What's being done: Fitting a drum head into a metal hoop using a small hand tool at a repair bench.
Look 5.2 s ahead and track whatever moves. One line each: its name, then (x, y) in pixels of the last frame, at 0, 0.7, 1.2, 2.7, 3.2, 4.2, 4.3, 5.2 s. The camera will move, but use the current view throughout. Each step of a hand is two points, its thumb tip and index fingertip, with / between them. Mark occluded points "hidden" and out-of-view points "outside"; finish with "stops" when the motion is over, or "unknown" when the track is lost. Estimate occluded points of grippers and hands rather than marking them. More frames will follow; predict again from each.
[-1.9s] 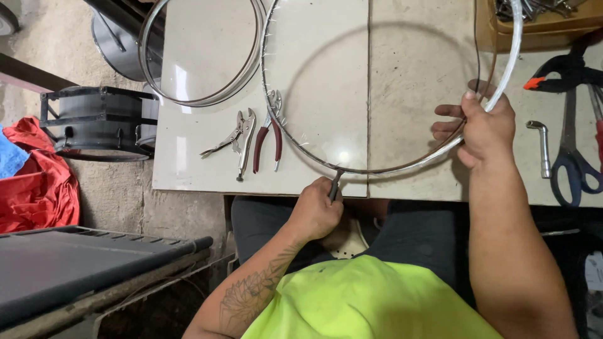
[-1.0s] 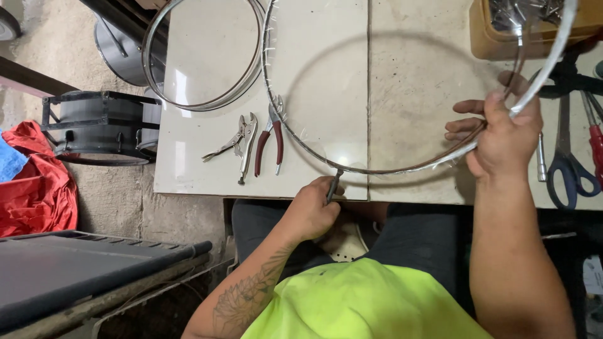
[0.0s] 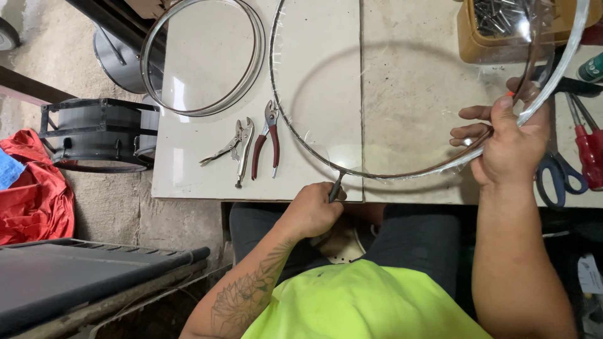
clear drum head with metal hoop: (405, 49) (399, 47) (394, 39) (410, 52) (403, 65) (369, 118) stops
small dark metal pincers: (336, 187) (333, 184) (332, 185) (325, 183) (321, 185) (283, 152) stops
left hand: (334, 205)/(331, 209) (330, 199)/(325, 205) (331, 202)/(335, 203) (323, 202)/(334, 193) (320, 201)/(330, 196) (291, 154)/(292, 148) stops
right hand: (502, 92)/(509, 86) (498, 91)/(505, 85) (499, 85)/(511, 71) (510, 93)/(514, 95) (498, 97)/(499, 92) (487, 129)/(482, 127) (477, 129)/(475, 129) (483, 124)/(480, 126)

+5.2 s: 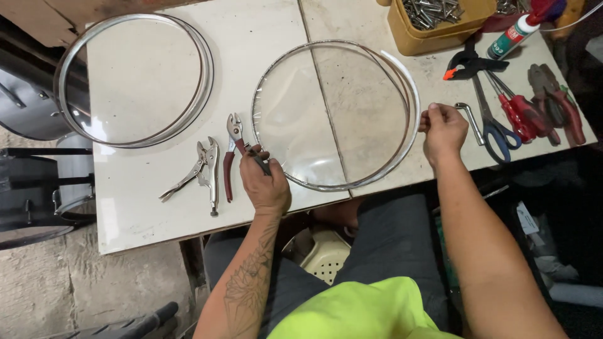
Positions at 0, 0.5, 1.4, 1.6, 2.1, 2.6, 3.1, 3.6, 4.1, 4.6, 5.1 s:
clear drum head with metal hoop: (334, 115) (331, 114) (327, 105) (330, 87) (348, 19) outside outside outside outside outside outside
small dark metal pincers: (260, 162) (260, 160) (261, 163) (272, 181) (301, 171) (319, 149) (320, 160) (315, 167) stops
left hand: (270, 160)/(268, 158) (271, 161)/(269, 158) (269, 162)/(269, 158) (281, 184)/(282, 177) (301, 190)/(303, 161) (319, 169)/(325, 152) (322, 180)/(329, 163) (316, 189)/(322, 176) (314, 187)/(320, 190) (311, 184)/(312, 188) (314, 182)/(318, 182)
right hand: (433, 104)/(430, 107) (395, 135)/(412, 145) (388, 123)/(394, 117) (393, 107)/(399, 104) (426, 65)/(430, 54) (460, 46)/(465, 35) (486, 57)/(492, 41) (496, 65)/(527, 18) (503, 76)/(519, 32) (501, 59)/(523, 29) (482, 39)/(494, 31)

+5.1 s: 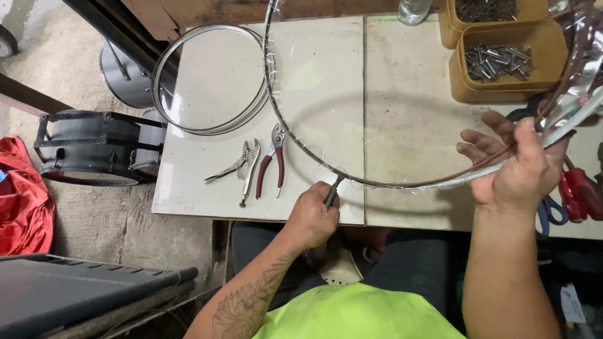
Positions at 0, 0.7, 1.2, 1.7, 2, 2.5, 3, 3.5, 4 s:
clear drum head with metal hoop: (426, 38) (467, 50) (459, 53) (462, 38) (459, 34) (459, 35) (390, 103) (373, 118) (412, 83)
small dark metal pincers: (333, 191) (327, 194) (343, 192) (343, 194) (342, 194) (344, 190) (276, 158) (281, 152) (285, 145)
left hand: (330, 208)/(334, 208) (322, 215)/(337, 194) (338, 215)/(352, 190) (339, 215)/(348, 202) (336, 215)/(348, 202) (339, 213)/(353, 200) (301, 155)/(293, 161) (307, 155)/(298, 158) (314, 153)/(304, 155)
right hand: (520, 120)/(538, 113) (543, 134)/(579, 115) (544, 142)/(589, 116) (556, 149)/(588, 129) (561, 156)/(592, 137) (565, 158)/(602, 139) (467, 149)/(480, 135) (387, 195)/(402, 153) (388, 188)/(399, 175)

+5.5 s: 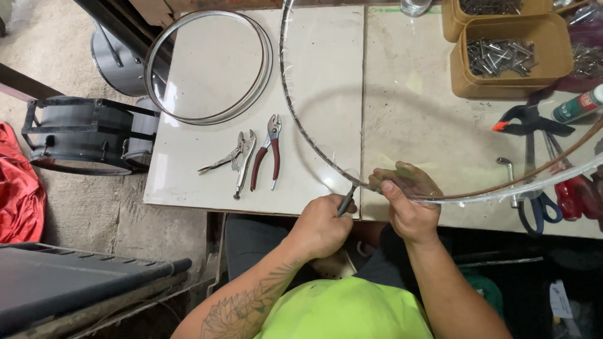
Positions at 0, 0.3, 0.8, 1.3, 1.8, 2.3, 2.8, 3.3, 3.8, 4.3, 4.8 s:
clear drum head with metal hoop: (443, 52) (445, 52) (433, 51) (431, 52) (421, 51) (416, 54) (394, 104) (383, 124) (387, 119) stops
small dark metal pincers: (346, 201) (346, 198) (342, 196) (343, 185) (340, 185) (340, 185) (340, 194) (340, 202) (342, 208) stops
left hand: (345, 219)/(352, 215) (346, 215)/(349, 219) (340, 212)/(344, 215) (339, 201)/(335, 204) (334, 202)/(337, 203) (333, 204)/(337, 204) (344, 210)/(343, 218) (345, 216)/(344, 224) (349, 221)/(346, 228) stops
right hand: (384, 185)/(398, 166) (385, 184)/(399, 168) (393, 179)/(408, 157) (521, 135)/(509, 139) (507, 126)/(494, 127) (501, 122)/(486, 126) (370, 196)/(387, 174) (354, 190)/(368, 185) (357, 188)/(373, 191) (356, 188)/(371, 195) (354, 188)/(369, 197)

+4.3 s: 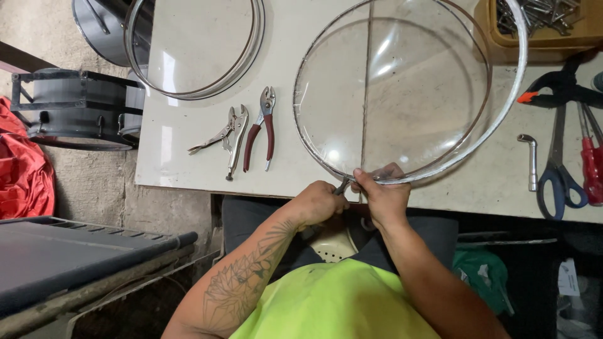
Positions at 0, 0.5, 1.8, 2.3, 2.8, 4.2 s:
clear drum head with metal hoop: (394, 89) (394, 90) (376, 101) (359, 98) (357, 97) (354, 101)
small dark metal pincers: (341, 188) (342, 187) (337, 189) (331, 189) (329, 190) (300, 190)
left hand: (345, 205)/(343, 210) (346, 206)/(344, 210) (341, 203)/(338, 213) (332, 202)/(327, 214) (334, 203)/(328, 211) (303, 207)/(300, 216)
right hand: (354, 169)/(370, 178) (351, 170)/(368, 180) (408, 155)/(418, 157) (420, 118)/(451, 78) (428, 120)/(425, 97) (419, 117)/(427, 90)

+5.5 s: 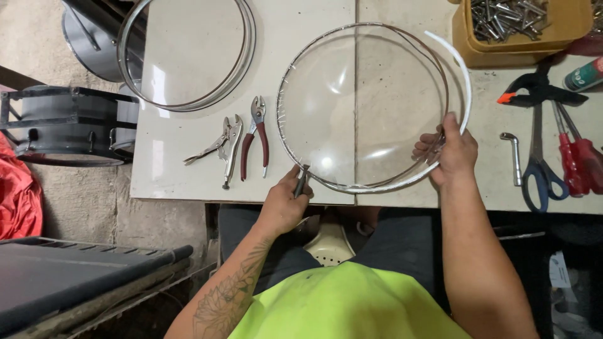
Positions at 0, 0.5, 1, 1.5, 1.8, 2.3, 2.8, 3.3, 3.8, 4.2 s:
clear drum head with metal hoop: (364, 106) (367, 108) (362, 120) (368, 115) (371, 119) (378, 99) (403, 73) (405, 59) stops
small dark metal pincers: (301, 182) (300, 182) (364, 185) (358, 183) (367, 193) (290, 186) (315, 199) (319, 194) (320, 194) (321, 188)
left hand: (302, 197)/(310, 192) (303, 198)/(309, 193) (357, 203)/(350, 195) (362, 190)/(359, 192) (369, 197)/(366, 201) (297, 196)/(303, 194) (309, 219)/(327, 202) (315, 211)/(327, 199) (320, 210)/(330, 198) (325, 204)/(322, 208)
right hand: (450, 113)/(440, 128) (437, 146)/(435, 129) (428, 167)/(422, 154) (432, 162)/(432, 152) (445, 143)/(441, 145) (444, 136)/(460, 125) (483, 129)/(500, 106) (489, 131)/(505, 111) (490, 132)/(508, 114) (484, 137)/(504, 118)

